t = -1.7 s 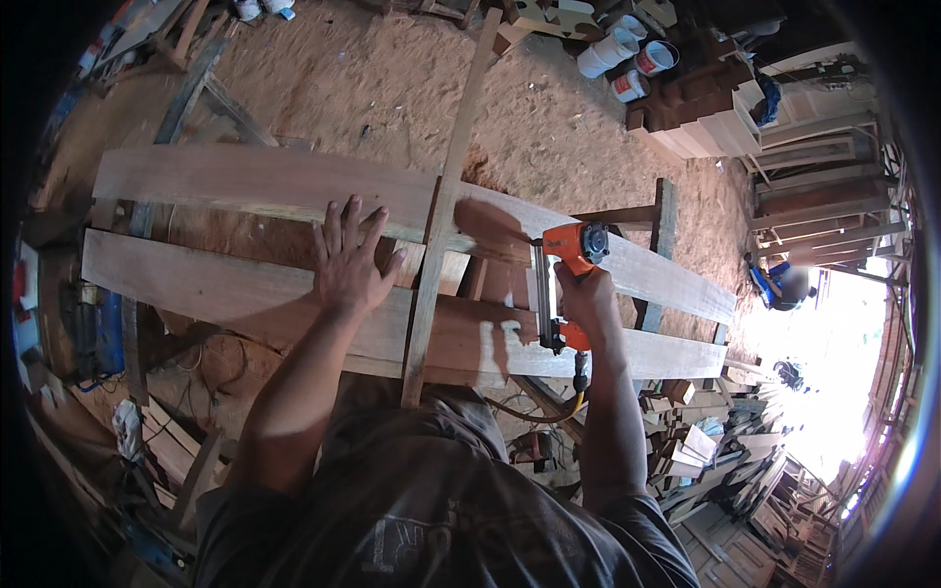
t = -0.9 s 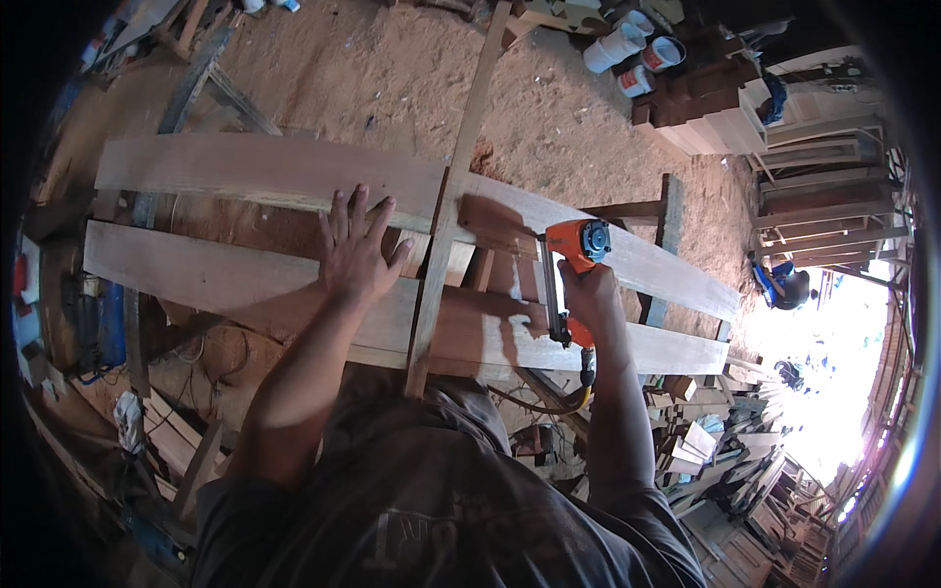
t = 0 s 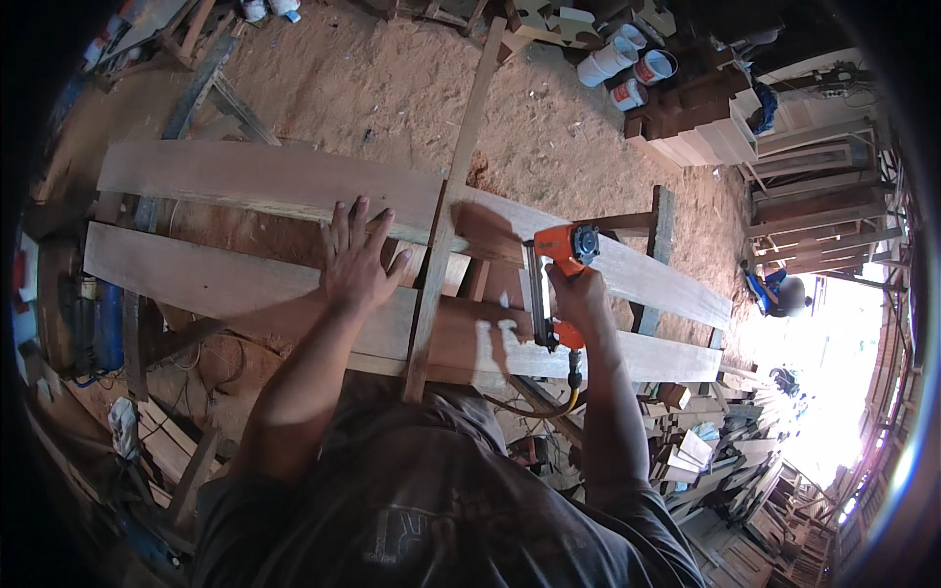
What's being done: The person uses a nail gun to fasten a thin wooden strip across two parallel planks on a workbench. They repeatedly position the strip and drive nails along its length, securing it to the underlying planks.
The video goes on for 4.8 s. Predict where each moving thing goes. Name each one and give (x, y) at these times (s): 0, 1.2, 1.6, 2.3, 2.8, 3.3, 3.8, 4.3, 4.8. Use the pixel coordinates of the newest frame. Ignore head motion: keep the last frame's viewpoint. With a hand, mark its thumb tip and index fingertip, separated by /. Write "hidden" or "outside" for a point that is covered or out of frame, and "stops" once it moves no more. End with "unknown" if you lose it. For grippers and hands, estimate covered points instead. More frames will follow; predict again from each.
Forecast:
orange pneumatic nail gun: (560, 263) (575, 293) (576, 290) (575, 287) (600, 321) (583, 434) (545, 393) (561, 335) (560, 335)
right hand: (550, 272)/(556, 270) (566, 295)/(565, 310) (566, 291)/(567, 300) (566, 289)/(569, 286) (590, 323)/(588, 337) (578, 437)/(571, 442) (537, 403)/(538, 398) (550, 339)/(553, 337) (550, 340)/(553, 345)

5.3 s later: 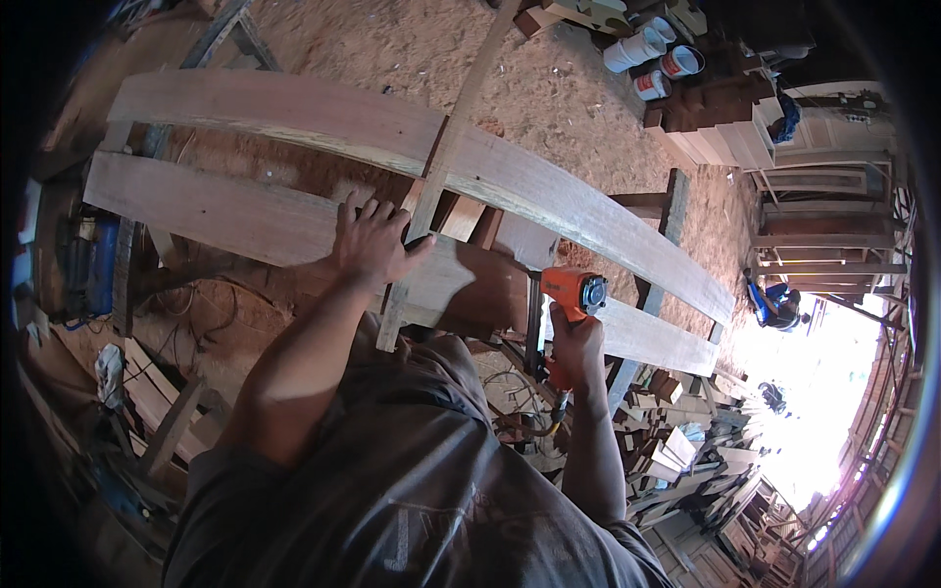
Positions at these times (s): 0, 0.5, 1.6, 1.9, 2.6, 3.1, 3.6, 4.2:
orange pneumatic nail gun: (568, 301) (564, 300) (559, 321) (569, 313) (550, 292) (548, 292) (545, 297) (546, 303)
right hand: (559, 303)/(560, 318) (553, 309)/(557, 322) (546, 323)/(549, 323) (555, 320)/(557, 325) (539, 296)/(545, 308) (536, 302)/(543, 317) (533, 305)/(539, 310) (532, 311)/(541, 323)

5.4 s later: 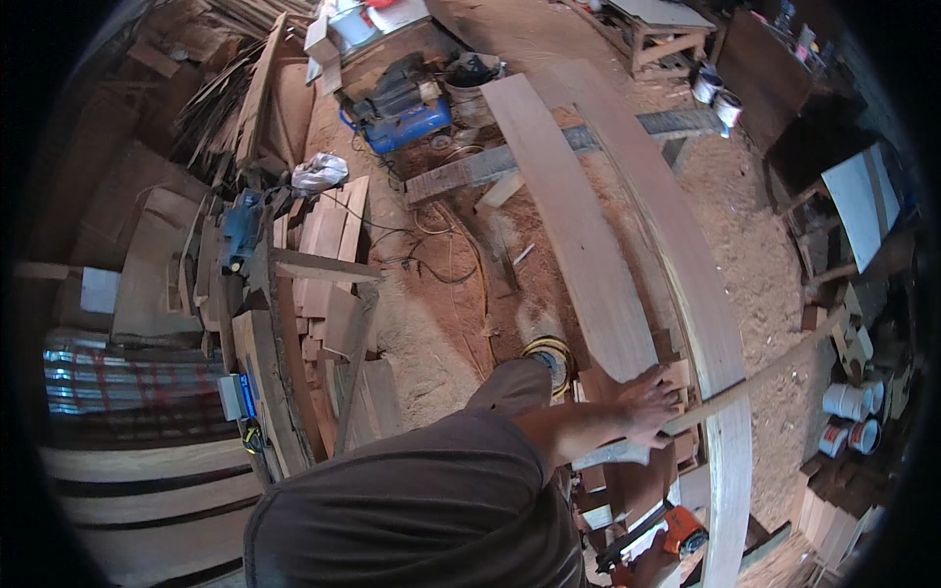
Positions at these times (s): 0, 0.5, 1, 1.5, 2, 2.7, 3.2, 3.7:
orange pneumatic nail gun: (673, 535) (683, 535) (686, 523) (686, 524) (649, 545) (660, 548) (663, 535) (666, 531)
left hand: (663, 443)/(670, 409) (668, 450)/(681, 414) (647, 437)/(672, 397) (636, 438)/(652, 401) (665, 413)/(667, 387) (660, 414)/(662, 389) (663, 407)/(662, 382) (660, 406)/(659, 382)
right hand: (662, 527)/(660, 532) (675, 497)/(669, 507) (689, 472)/(684, 483) (674, 494)/(668, 504) (649, 531)/(634, 537) (657, 540)/(646, 545) (660, 529)/(649, 537) (660, 529)/(657, 531)

